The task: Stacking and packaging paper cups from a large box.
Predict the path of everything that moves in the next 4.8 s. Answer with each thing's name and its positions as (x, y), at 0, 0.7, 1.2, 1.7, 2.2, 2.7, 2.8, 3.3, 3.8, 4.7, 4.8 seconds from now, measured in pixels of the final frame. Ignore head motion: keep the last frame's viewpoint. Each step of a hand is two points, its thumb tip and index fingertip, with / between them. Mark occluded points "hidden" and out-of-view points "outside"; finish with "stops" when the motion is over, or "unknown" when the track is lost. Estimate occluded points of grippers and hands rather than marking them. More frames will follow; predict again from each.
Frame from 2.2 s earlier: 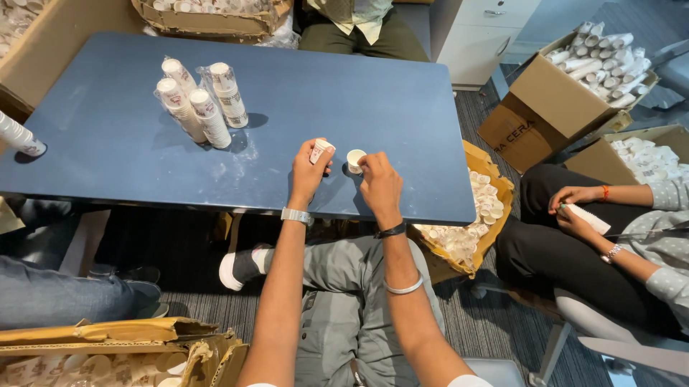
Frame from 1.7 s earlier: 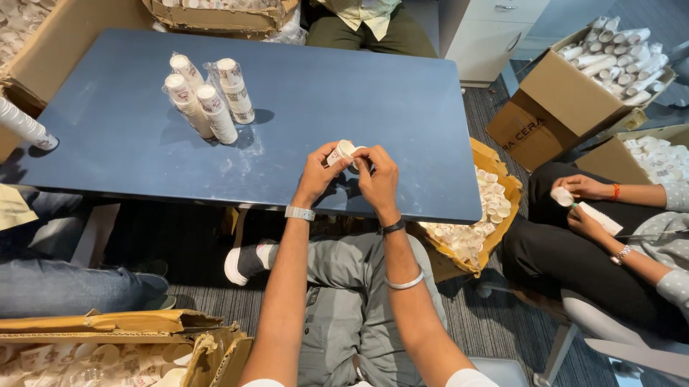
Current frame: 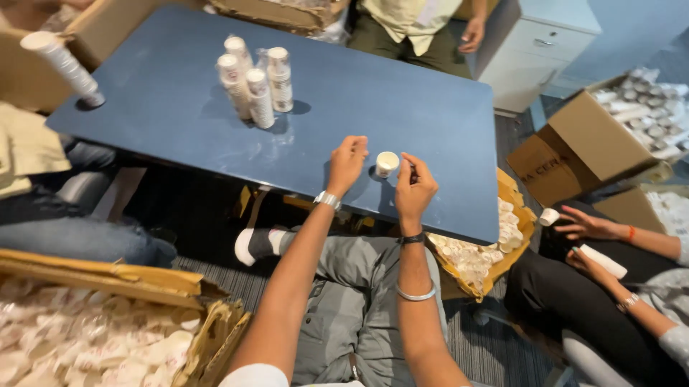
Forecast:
nested stack of printed paper cups: hidden hidden hidden outside (191, 69) (360, 129) (362, 136) (368, 143) (363, 146) stops
left hand: (364, 138)/(364, 142) (54, 317)/(28, 301) outside outside (197, 75)/(173, 53) (359, 132)/(367, 112) (361, 137)/(370, 118) (374, 139)/(377, 141) (366, 130)/(374, 135) (348, 122)/(368, 140) (347, 122)/(368, 141)

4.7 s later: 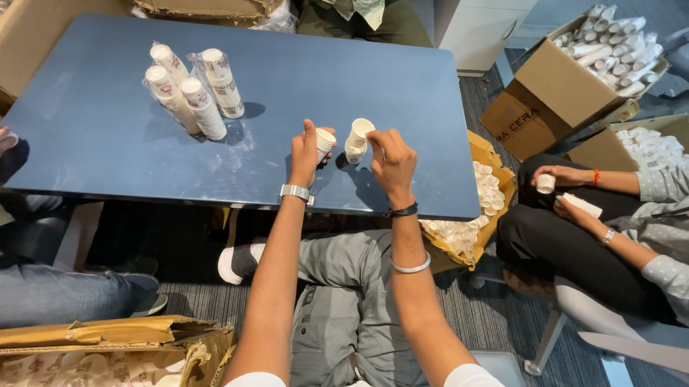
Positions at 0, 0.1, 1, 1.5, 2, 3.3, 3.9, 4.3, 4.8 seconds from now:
right hand: (374, 137)/(372, 133) (371, 142)/(367, 139) (346, 147)/(345, 143) (357, 151)/(355, 140) (352, 143)/(350, 136) (366, 144)/(363, 135) (352, 153)/(346, 139) (340, 150)/(338, 144) (354, 152)/(348, 139)

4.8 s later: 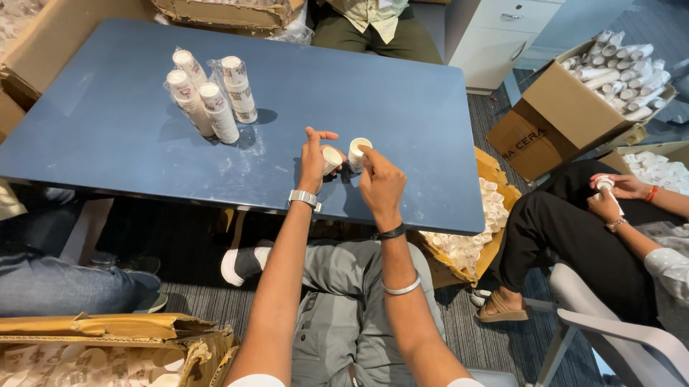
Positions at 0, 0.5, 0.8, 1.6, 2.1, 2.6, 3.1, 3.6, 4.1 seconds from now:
nested stack of printed paper cups: (331, 160) (330, 160) (329, 160) (353, 139) hidden hidden hidden hidden hidden
left hand: (307, 127)/(334, 137) (307, 126)/(337, 138) (304, 127)/(334, 138) (292, 130)/(331, 136) (294, 129)/(331, 136) (286, 150)/(297, 158) outside outside outside
right hand: (365, 160)/(359, 147) (344, 157)/(343, 154) (376, 145)/(375, 138) (358, 154)/(357, 145) (380, 149)/(382, 135) (396, 162)/(403, 156) (217, 298)/(222, 293) (164, 338)/(171, 330) (168, 306)/(174, 298)

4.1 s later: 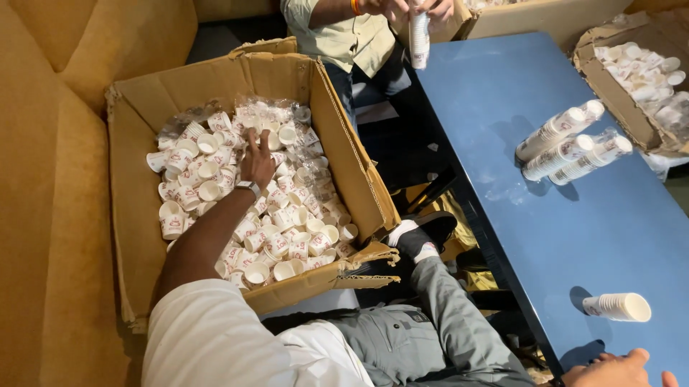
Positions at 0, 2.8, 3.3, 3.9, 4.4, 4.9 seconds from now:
bunch of loose paper cups: hidden hidden hidden hidden (282, 151) (275, 114)
left hand: (268, 158)/(265, 133) (279, 175)/(284, 153) (279, 177)/(286, 163) (279, 174)/(295, 171) (283, 163)/(292, 157) (273, 117)/(283, 114)

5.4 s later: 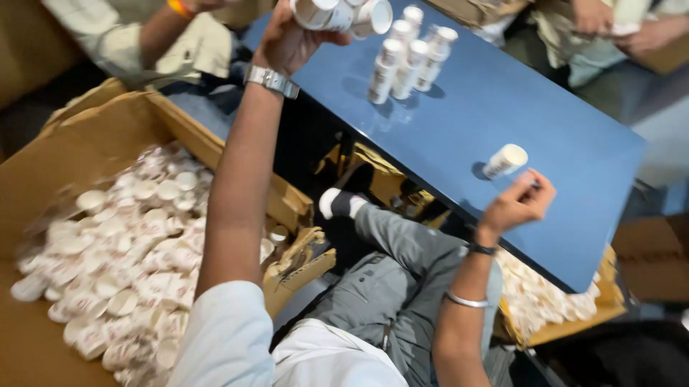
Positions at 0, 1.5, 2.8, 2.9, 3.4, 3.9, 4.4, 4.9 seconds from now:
bunch of loose paper cups: (342, 14) (458, 135) (450, 130) (450, 130) (453, 132) stops
white printed paper cup: hidden hidden (484, 141) (465, 148) (482, 149) (528, 152) hidden hidden
white printed paper cup: hidden hidden hidden hidden hidden (459, 160) (463, 158) (544, 140)
left hand: (307, 21)/outside (446, 132)/(460, 131) (441, 128)/(452, 125) (442, 128)/(452, 124) (449, 125)/(445, 115) (451, 128)/(450, 121) (448, 131)/(448, 123) (448, 128)/(453, 122)
right hand: (532, 174)/(530, 174) (504, 136)/(516, 125) (480, 149)/(490, 148) (465, 155)/(475, 153) (483, 155)/(487, 153) (526, 156)/(531, 156) (476, 164)/(483, 156) (539, 151)/(544, 146)

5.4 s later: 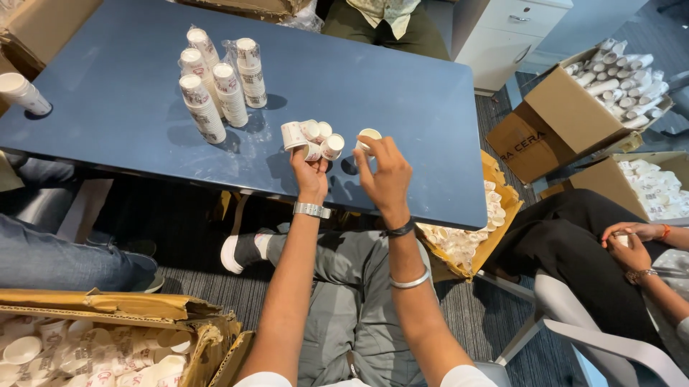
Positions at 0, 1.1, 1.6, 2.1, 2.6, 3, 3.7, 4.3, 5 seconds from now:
white printed paper cup: hidden (333, 165) (342, 176) (339, 172) (343, 177) (376, 163) (372, 139) hidden hidden
white printed paper cup: hidden hidden hidden hidden hidden (335, 172) (338, 173) (344, 176) (389, 114)
right hand: (355, 150)/(359, 137) (327, 171)/(338, 160) (335, 185)/(338, 160) (335, 181)/(342, 162) (340, 189)/(343, 171) (365, 172)/(371, 145) (362, 143)/(372, 142) (337, 185)/(349, 172) (386, 121)/(391, 120)

